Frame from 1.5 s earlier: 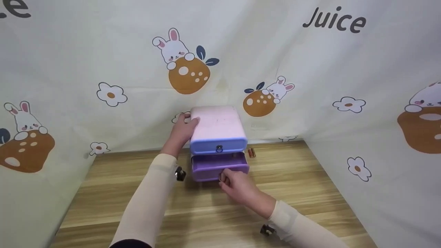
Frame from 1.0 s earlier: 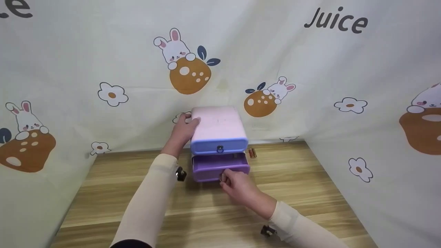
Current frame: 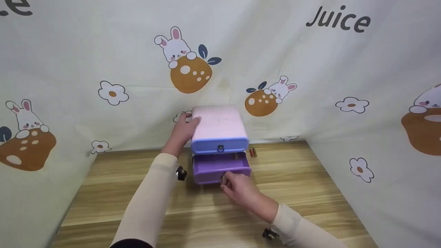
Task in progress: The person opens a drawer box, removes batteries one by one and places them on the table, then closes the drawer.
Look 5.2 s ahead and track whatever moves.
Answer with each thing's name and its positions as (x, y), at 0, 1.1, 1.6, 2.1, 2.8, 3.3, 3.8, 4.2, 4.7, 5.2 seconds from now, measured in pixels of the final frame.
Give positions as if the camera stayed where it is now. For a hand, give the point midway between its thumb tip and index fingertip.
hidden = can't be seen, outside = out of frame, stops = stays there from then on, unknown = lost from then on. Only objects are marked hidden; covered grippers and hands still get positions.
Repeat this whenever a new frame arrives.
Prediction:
purple plastic drawer: (221, 168) (222, 170) (222, 172) (222, 173) (223, 175) (223, 175) stops
right hand: (220, 187) (221, 193) (221, 195) (221, 198) (222, 202) (223, 203) (223, 205) (223, 207) stops

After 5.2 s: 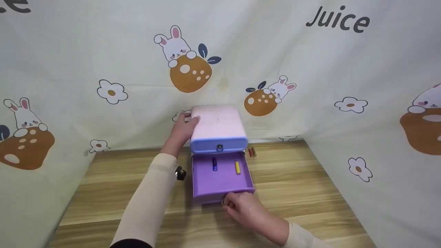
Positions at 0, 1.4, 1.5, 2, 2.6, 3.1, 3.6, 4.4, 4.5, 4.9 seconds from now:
right hand: (222, 209) (222, 215) (223, 216) (224, 199) (217, 181) (215, 188) (215, 190) (219, 195) stops

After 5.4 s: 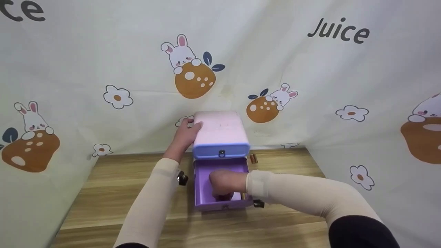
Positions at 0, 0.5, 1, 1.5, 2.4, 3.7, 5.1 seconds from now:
dark blue battery: hidden (227, 192) (229, 190) (231, 176) (240, 171) (255, 165) (262, 157)
right hand: (217, 196) (217, 190) (220, 189) (228, 182) (237, 175) (251, 169) (257, 160)

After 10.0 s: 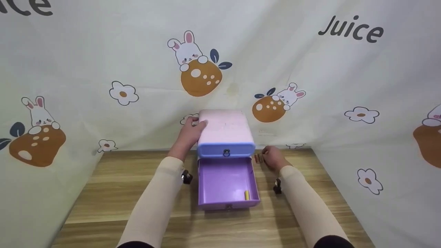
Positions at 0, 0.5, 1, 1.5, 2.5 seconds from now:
right hand: (260, 157) (260, 157) (263, 156) (264, 157) (244, 180)

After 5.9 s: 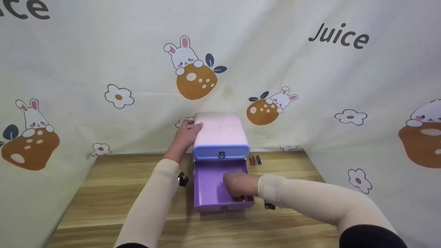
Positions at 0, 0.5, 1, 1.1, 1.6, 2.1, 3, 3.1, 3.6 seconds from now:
yellow battery: (242, 198) (241, 196) (240, 189) (240, 187) (238, 179) (248, 173) (261, 164) (261, 163) (264, 159)
right hand: (235, 193) (234, 195) (229, 193) (229, 192) (235, 187) (242, 179) (258, 170) (259, 168) (261, 163)

